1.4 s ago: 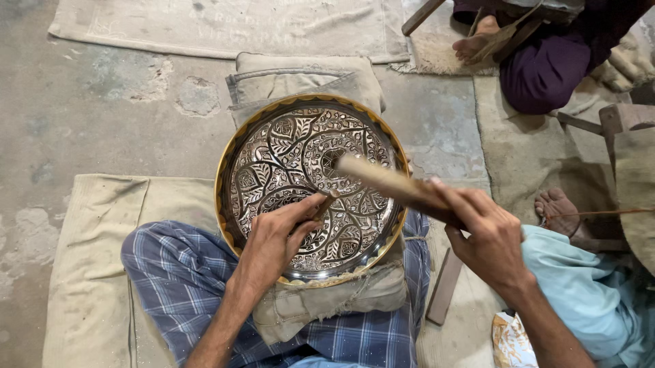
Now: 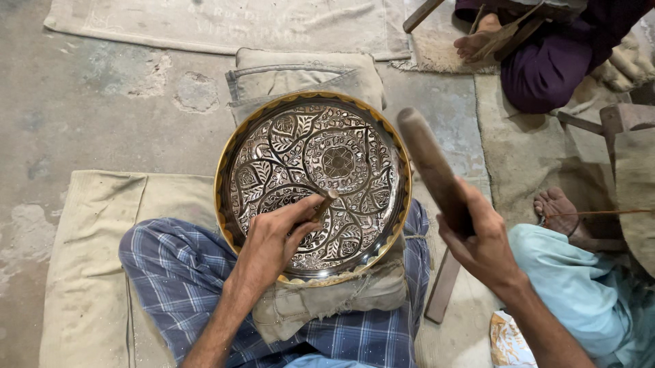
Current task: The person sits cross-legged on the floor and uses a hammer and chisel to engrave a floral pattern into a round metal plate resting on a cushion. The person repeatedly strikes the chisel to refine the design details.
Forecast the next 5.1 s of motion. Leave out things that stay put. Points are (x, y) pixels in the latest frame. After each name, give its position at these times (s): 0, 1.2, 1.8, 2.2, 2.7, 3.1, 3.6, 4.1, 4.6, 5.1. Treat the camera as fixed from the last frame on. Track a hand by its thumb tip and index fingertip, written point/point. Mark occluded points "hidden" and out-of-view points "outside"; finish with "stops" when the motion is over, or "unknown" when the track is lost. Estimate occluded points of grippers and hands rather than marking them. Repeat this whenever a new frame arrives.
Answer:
wooden mallet stick: (442, 182) (421, 204) (434, 193) (418, 206) (419, 208) (443, 186) (434, 195) (437, 194) (440, 193) (443, 194)
right hand: (442, 216)/(457, 172) (444, 220)/(430, 184) (440, 221)/(447, 178) (439, 222)/(422, 188) (435, 221)/(422, 191) (438, 211)/(452, 173) (438, 219)/(445, 180) (439, 218)/(449, 178) stops

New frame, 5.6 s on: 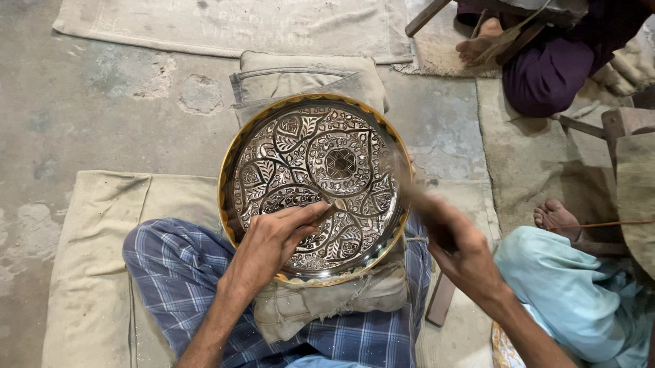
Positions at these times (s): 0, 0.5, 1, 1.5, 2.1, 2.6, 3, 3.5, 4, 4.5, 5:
wooden mallet stick: (428, 213) (416, 225) (516, 256) (467, 205) (427, 187) (435, 194) (450, 182) (424, 167) (430, 162) (421, 175) (415, 187)
small metal chisel: (330, 212) (331, 216) (322, 200) (328, 195) (282, 213) (319, 194) stops
left hand: (316, 230)/(326, 202) (314, 235)/(327, 209) (324, 219)/(324, 187) (327, 218)/(326, 184) (287, 213)/(283, 197) (319, 216)/(318, 181) (321, 217)/(325, 184) (321, 216)/(322, 182) stops
right hand: (428, 239)/(434, 197) (437, 246)/(426, 207) (402, 273)/(413, 264) (428, 245)/(439, 232) (396, 230)/(409, 213) (416, 240)/(436, 210) (427, 235)/(442, 203) (436, 204)/(442, 157) (429, 205)/(436, 173) (435, 207)/(446, 168) (445, 198)/(425, 170)

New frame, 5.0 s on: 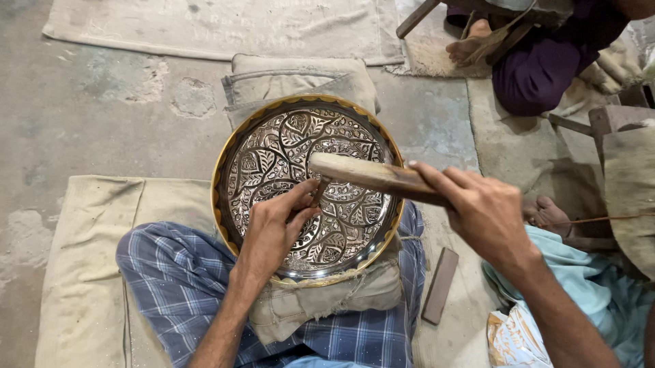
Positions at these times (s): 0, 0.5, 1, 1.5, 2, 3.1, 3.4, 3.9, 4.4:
wooden mallet stick: (409, 185) (411, 185) (417, 173) (410, 181) (412, 183) (431, 165) (449, 155) (454, 165) (433, 169)
right hand: (440, 195)/(419, 167) (445, 195)/(430, 169) (442, 199)/(435, 161) (441, 199)/(424, 163) (438, 197)/(419, 167) (448, 189)/(449, 149) (438, 190)/(452, 151) (444, 192)/(459, 150) (444, 191)/(445, 153)

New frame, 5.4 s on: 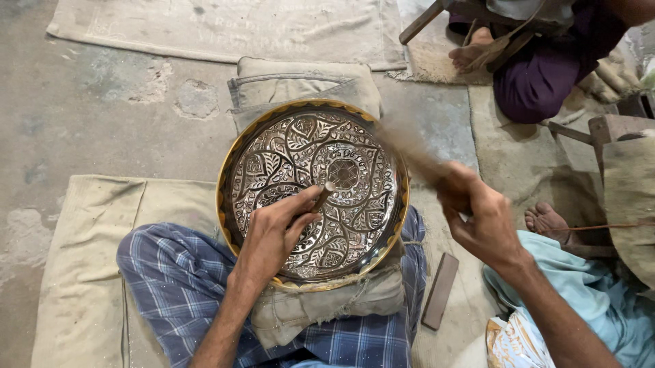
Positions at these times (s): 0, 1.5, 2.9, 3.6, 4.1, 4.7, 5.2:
wooden mallet stick: (438, 176) (425, 179) (435, 178) (417, 177) (413, 182) (445, 160) (431, 170)
right hand: (445, 198)/(445, 160) (444, 192)/(442, 159) (444, 202)/(429, 172) (446, 190)/(436, 162) (450, 192)/(432, 166) (441, 195)/(450, 150) (438, 195)/(437, 154)

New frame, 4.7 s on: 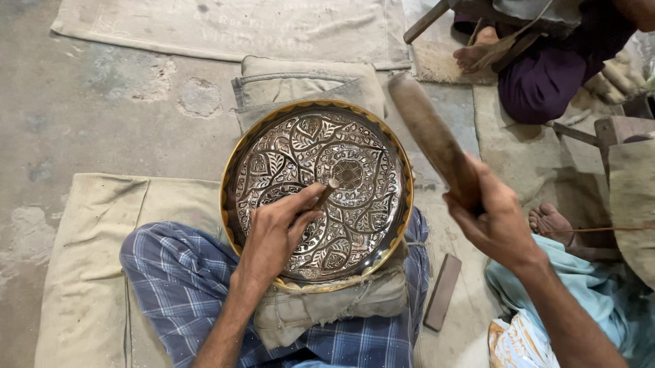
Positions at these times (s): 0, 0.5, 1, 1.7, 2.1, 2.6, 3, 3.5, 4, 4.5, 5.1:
wooden mallet stick: (450, 162) (436, 171) (439, 163) (424, 180) (416, 196) (414, 187) (412, 189) (433, 183) (421, 177) (412, 194) (416, 193)
right hand: (445, 196)/(456, 151) (442, 196)/(442, 155) (436, 202)/(444, 160) (439, 196)/(434, 161) (446, 214)/(427, 178) (452, 202)/(432, 171) (437, 206)/(430, 164) (441, 210)/(436, 160) (431, 211)/(437, 163) (441, 210)/(420, 176) (442, 204)/(424, 174)

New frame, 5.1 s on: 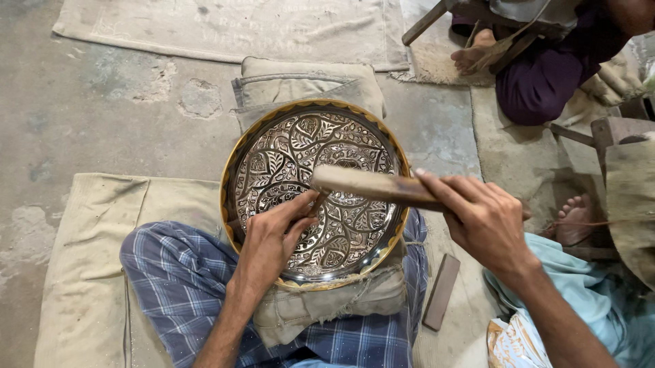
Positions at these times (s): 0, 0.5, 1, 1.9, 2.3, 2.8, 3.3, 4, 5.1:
wooden mallet stick: (414, 193) (414, 198) (413, 198) (421, 204) (435, 179) (435, 194) (431, 198) (435, 179) (415, 177)
small metal chisel: (318, 202) (319, 205) (319, 205) (316, 199) (321, 199) (323, 195) (316, 189) (308, 179) (321, 183)
left hand: (312, 221)/(314, 189) (313, 224)/(315, 191) (313, 223)/(317, 191) (312, 219)/(313, 187) (313, 220)/(316, 188) (315, 218)/(318, 186) (314, 209)/(314, 176) (311, 198)/(307, 166) (319, 204)/(318, 172)
right hand: (440, 204)/(422, 174) (441, 212)/(423, 178) (440, 212)/(423, 180) (442, 226)/(425, 185) (446, 210)/(448, 165) (440, 221)/(432, 177) (452, 226)/(451, 192) (436, 214)/(453, 183) (448, 199)/(423, 162)

